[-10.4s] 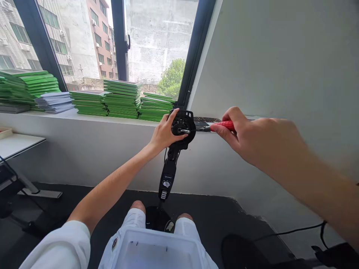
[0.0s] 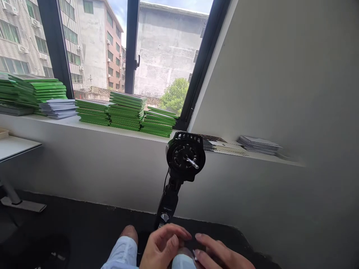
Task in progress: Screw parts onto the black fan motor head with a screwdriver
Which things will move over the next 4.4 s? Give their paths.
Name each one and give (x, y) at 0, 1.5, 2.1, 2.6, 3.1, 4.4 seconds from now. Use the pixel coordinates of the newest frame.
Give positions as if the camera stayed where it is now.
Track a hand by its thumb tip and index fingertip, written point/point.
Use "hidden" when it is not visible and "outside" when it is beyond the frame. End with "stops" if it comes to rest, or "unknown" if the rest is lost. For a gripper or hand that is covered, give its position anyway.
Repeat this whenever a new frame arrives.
red-handled screwdriver: hidden (209, 151) (219, 165) (218, 166) (213, 166) (222, 142)
small dark screw: (196, 257) (192, 145) (193, 147) (192, 146) (189, 145) (194, 147)
left hand: (170, 225)/(179, 230) (191, 138)/(194, 133) (191, 150)/(196, 142) (191, 147)/(195, 144) (190, 145)/(191, 144) (190, 146)/(193, 146)
right hand: (215, 254)/(209, 230) (193, 146)/(193, 148) (190, 145)/(196, 134) (188, 144)/(194, 135) (187, 141)/(192, 133) (237, 116)/(231, 147)

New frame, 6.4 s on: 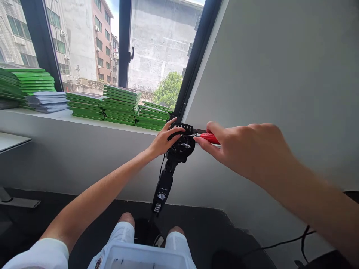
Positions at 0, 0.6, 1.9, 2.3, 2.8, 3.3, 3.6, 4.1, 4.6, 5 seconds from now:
red-handled screwdriver: (204, 137) (205, 133) (207, 136) (201, 134) (205, 131) (205, 132) (204, 132) (203, 132) (205, 130) (206, 127)
left hand: (179, 135)/(184, 132) (178, 135)/(183, 134) (183, 127)/(187, 124) stops
right hand: (200, 138)/(211, 136) (200, 133)/(208, 131) (206, 137)/(218, 133) (200, 136)/(216, 127) (206, 129)/(218, 127) (201, 131)/(214, 127) (200, 131)/(214, 127) (198, 132)/(211, 126) (199, 131)/(210, 128) (205, 125)/(214, 126)

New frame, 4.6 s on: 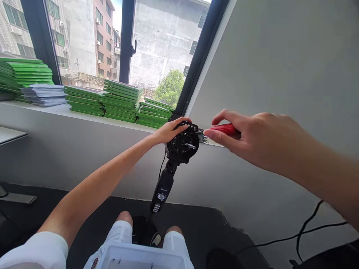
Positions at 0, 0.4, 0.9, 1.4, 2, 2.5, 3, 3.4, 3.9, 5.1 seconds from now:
red-handled screwdriver: (214, 130) (216, 127) (218, 128) (217, 127) (212, 132) (214, 128) (214, 129) (214, 131) (214, 135) (261, 222)
left hand: (187, 126)/(192, 124) (187, 126)/(192, 123) (186, 126)/(191, 123) (187, 126)/(191, 123) (186, 126)/(191, 123) (186, 125)/(191, 123) (186, 126)/(191, 123) (186, 125)/(190, 123) (187, 126)/(190, 123) (137, 176)/(140, 165)
right hand: (208, 132)/(219, 128) (215, 125)/(223, 126) (209, 128)/(224, 129) (216, 126)/(227, 129) (212, 127)/(228, 130) (213, 125)/(226, 128) (212, 132)/(215, 125) (209, 128)/(223, 131) (212, 136)/(219, 136) (262, 218)/(266, 208)

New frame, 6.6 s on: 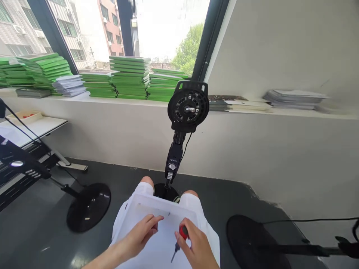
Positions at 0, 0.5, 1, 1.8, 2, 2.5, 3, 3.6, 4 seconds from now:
red-handled screwdriver: (180, 239) hidden hidden hidden hidden hidden hidden (253, 106) (199, 54)
small dark screw: hidden hidden (176, 191) (181, 102) (181, 108) hidden hidden hidden (187, 104)
left hand: (153, 230)/(163, 218) (170, 212)/(171, 189) (175, 189)/(175, 169) (189, 110)/(178, 85) (185, 112)/(176, 91) (185, 110)/(174, 89) (187, 111)/(175, 90) (187, 106)/(188, 100) (188, 108)/(185, 100)

